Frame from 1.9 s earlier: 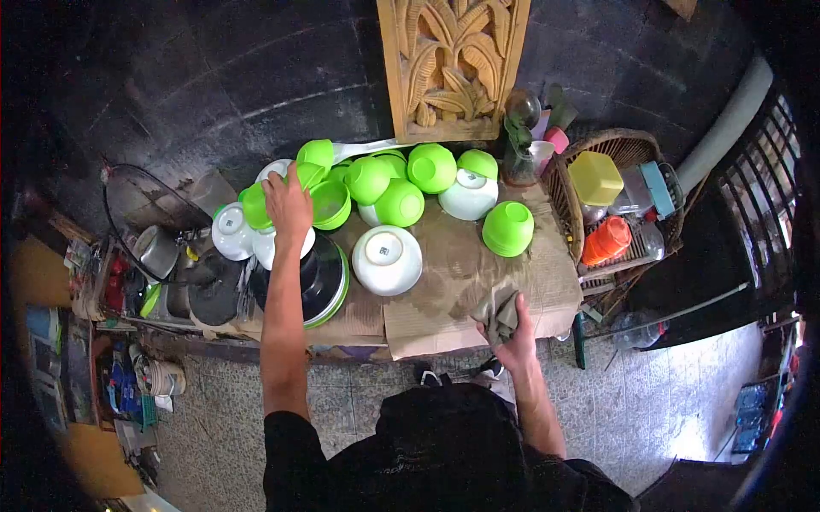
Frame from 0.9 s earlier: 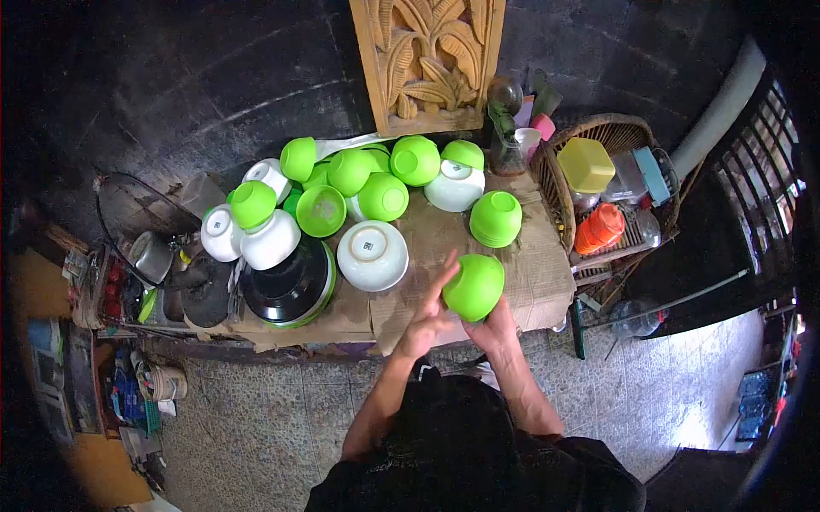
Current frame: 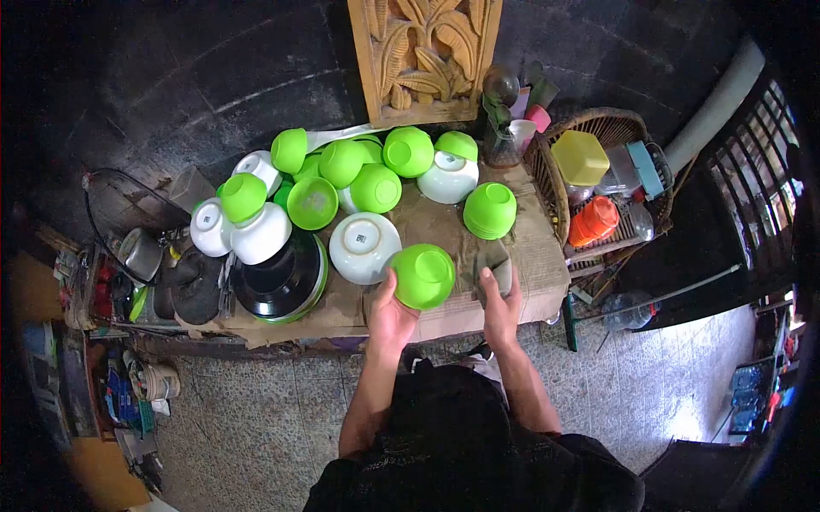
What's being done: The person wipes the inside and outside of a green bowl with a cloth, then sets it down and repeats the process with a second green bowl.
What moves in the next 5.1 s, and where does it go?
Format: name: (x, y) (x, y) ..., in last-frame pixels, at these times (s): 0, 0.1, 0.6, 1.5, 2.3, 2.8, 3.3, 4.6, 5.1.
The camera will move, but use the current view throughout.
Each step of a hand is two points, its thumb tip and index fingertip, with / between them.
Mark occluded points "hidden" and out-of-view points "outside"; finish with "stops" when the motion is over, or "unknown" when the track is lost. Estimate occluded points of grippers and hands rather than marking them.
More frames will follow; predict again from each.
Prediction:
green plastic bowl: (422, 276) (434, 279) (441, 292) (446, 287) (447, 291) (437, 271) (443, 283) (445, 282) (444, 292)
grey-brown cloth: (495, 271) (471, 274) (472, 280) (459, 295) (458, 283) (466, 307) (483, 272) (443, 305) (471, 287)
left hand: (386, 271)/(409, 256) (406, 269)/(430, 258) (410, 272)/(435, 265) (415, 273)/(437, 269) (426, 275)/(445, 283) (406, 268)/(426, 256) (414, 267)/(437, 257) (409, 269)/(436, 269) (415, 277)/(435, 272)
right hand: (478, 272)/(485, 255) (464, 276)/(475, 250) (464, 295)/(469, 268) (450, 308)/(454, 284) (445, 287)/(446, 269) (455, 318)/(453, 301) (472, 269)/(477, 253) (436, 319)/(433, 300) (463, 284)/(467, 270)

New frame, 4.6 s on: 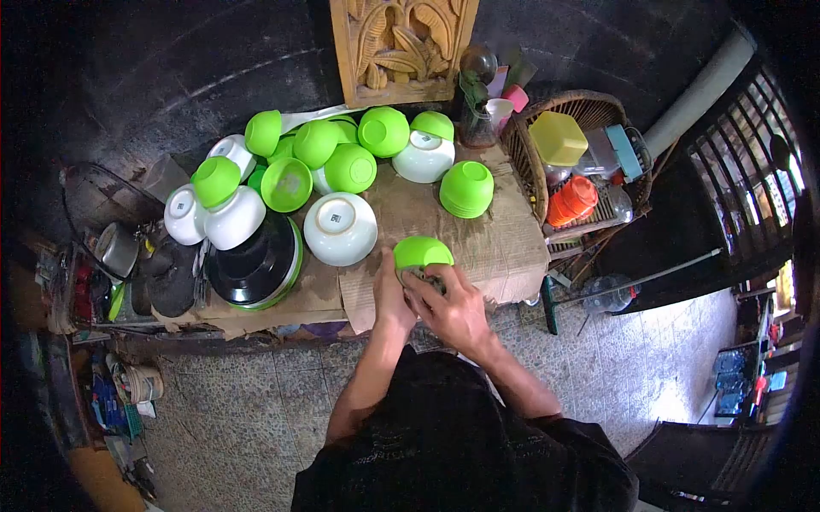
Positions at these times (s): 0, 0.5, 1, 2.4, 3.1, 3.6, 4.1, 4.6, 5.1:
green plastic bowl: (423, 260) (422, 271) (424, 273) (417, 261) (426, 274) (411, 265) (405, 276) (422, 258) (424, 270)
grey-brown cloth: (422, 282) (450, 263) (448, 272) (431, 284) (445, 265) (435, 284) (448, 287) (429, 295) (435, 270)
left hand: (385, 247)/(413, 246) (391, 257)/(412, 251) (390, 259)/(412, 254) (383, 255)/(405, 243) (399, 254)/(420, 268) (372, 251)/(398, 240) (384, 255)/(406, 245) (398, 250)/(406, 233) (413, 261)/(419, 239)
right hand: (415, 297)/(411, 277) (441, 261)/(445, 246) (444, 273)/(446, 260) (427, 297)/(427, 276) (436, 266)/(439, 248) (428, 286)/(434, 268) (441, 270)/(432, 268) (420, 296)/(431, 278) (429, 261)/(437, 245)

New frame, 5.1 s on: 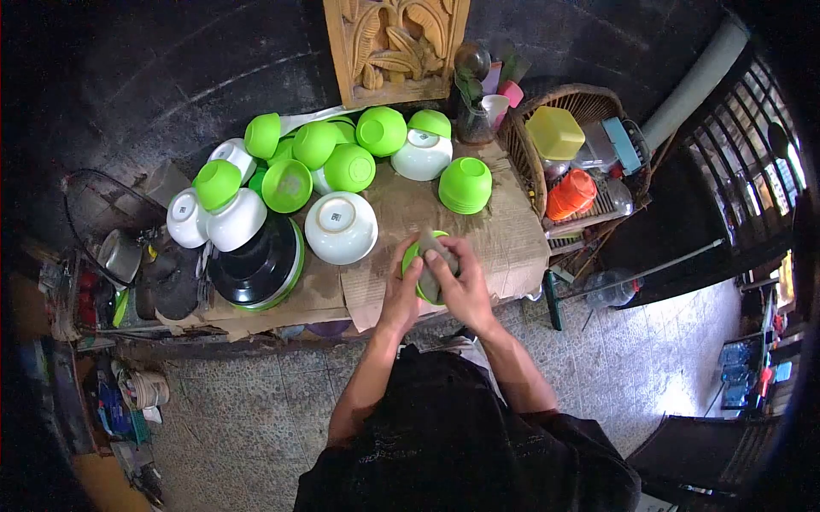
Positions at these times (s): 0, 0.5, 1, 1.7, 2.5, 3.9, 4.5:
grey-brown cloth: (434, 264) (428, 274) (432, 273) (431, 265) (425, 294) (436, 282) (429, 292)
left hand: (413, 256)/(418, 235) (396, 251)/(412, 230) (407, 255)/(420, 236) (398, 251)/(418, 234) (395, 250)/(407, 232) (413, 256)/(415, 236) (386, 247)/(402, 232)
right hand: (428, 255)/(436, 240) (437, 283)/(427, 266) (434, 286)/(437, 270) (426, 276)/(419, 265) (417, 296)/(409, 281) (430, 259)/(418, 259) (430, 298)/(413, 281)

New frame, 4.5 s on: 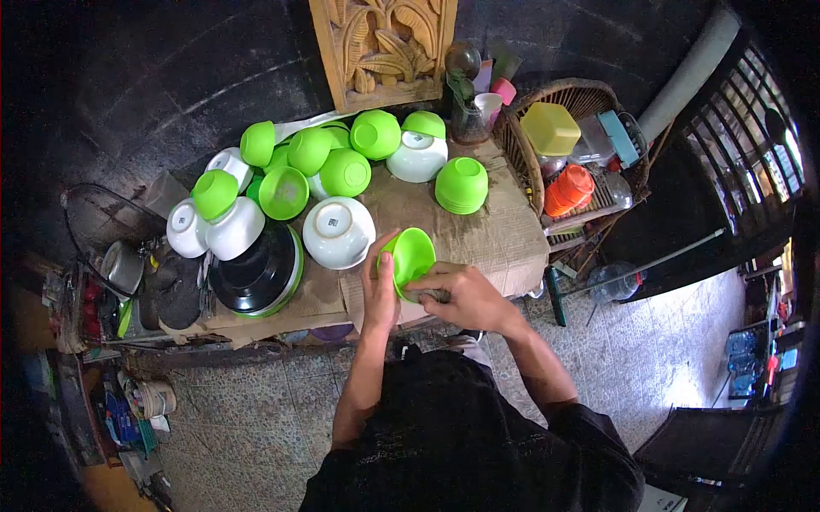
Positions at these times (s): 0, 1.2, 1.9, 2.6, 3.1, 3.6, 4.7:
green plastic bowl: (410, 261) (424, 265) (430, 282) (419, 258) (420, 260) (426, 260) (416, 257)
grey-brown cloth: (427, 294) (435, 281) (471, 278) (442, 263) (441, 261) (463, 246) (452, 266)
left hand: (382, 251)/(398, 235) (414, 255)/(418, 235) (392, 251)/(426, 249) (388, 248)/(411, 240) (391, 249)/(412, 241) (395, 247)/(416, 239) (389, 253)/(409, 236)
right hand: (428, 300)/(411, 284) (425, 288)/(422, 278) (446, 262)/(435, 252) (440, 273)/(429, 249) (436, 260)/(433, 243) (451, 241)/(453, 229) (445, 270)/(442, 249)

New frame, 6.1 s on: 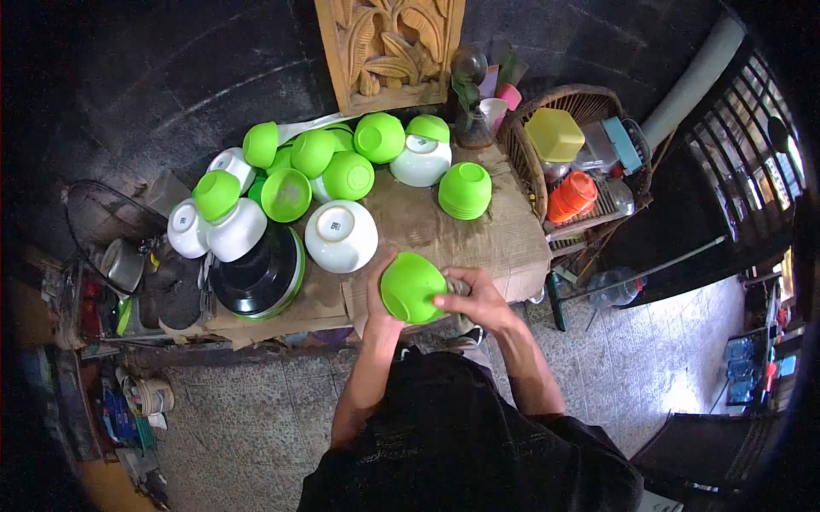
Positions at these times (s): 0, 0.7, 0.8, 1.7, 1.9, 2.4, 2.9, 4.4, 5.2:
green plastic bowl: (414, 288) (437, 284) (450, 279) (510, 235) (511, 231) (500, 235) stops
green plastic bowl: (313, 152) (313, 152) (313, 152) (313, 152) (313, 152) (313, 152) (321, 146) (428, 261) (427, 268)
grey-brown cloth: (456, 289) (476, 305) (490, 294) (529, 279) (544, 275) (532, 271) (519, 276) (483, 271) (466, 265)
left hand: (384, 254)/(405, 256) (433, 272)/(429, 238) (463, 311)/(454, 249) (532, 252)/(508, 204) (533, 251)/(511, 206) (463, 195)/(444, 173) (333, 155)/(296, 134) (389, 252)/(413, 242) (398, 260)/(419, 249)
right hand: (431, 299)/(428, 286) (454, 287)/(444, 284) (466, 268)/(460, 265) (517, 276)/(519, 272) (533, 275)/(534, 268) (521, 269)/(521, 262) (509, 275)/(510, 265) (468, 266)/(470, 258) (456, 267)/(450, 251)

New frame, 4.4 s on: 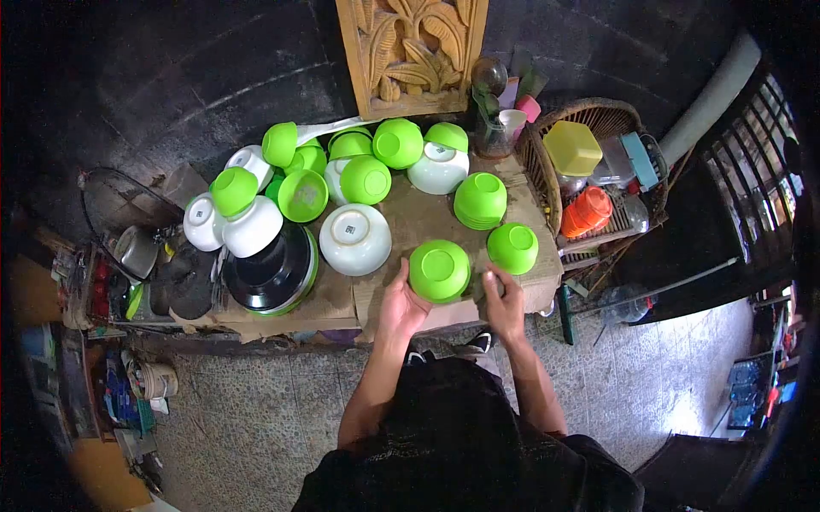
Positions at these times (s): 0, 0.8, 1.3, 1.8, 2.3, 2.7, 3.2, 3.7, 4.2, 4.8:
green plastic bowl: (439, 270) (438, 277) (439, 278) (441, 277) (426, 255) (437, 266) (449, 288) (436, 279) stops
grey-brown cloth: (493, 283) (476, 276) (479, 287) (458, 271) (426, 297) (455, 292) (479, 267) (470, 283) (465, 290) (457, 288)
left hand: (402, 258)/(426, 251) (409, 267)/(431, 257) (406, 267)/(432, 259) (431, 273)/(448, 274) (389, 260)/(411, 250) (406, 271)/(426, 258) (422, 271)/(440, 264) (402, 270)/(430, 261) stops
right hand: (479, 277)/(481, 269) (466, 278)/(462, 262) (470, 281)/(470, 268) (449, 267)/(449, 252) (426, 310)/(415, 297) (452, 286)/(457, 277) (465, 262)/(470, 256) (465, 284)/(458, 265) (458, 296)/(455, 282) (454, 292)/(456, 272)

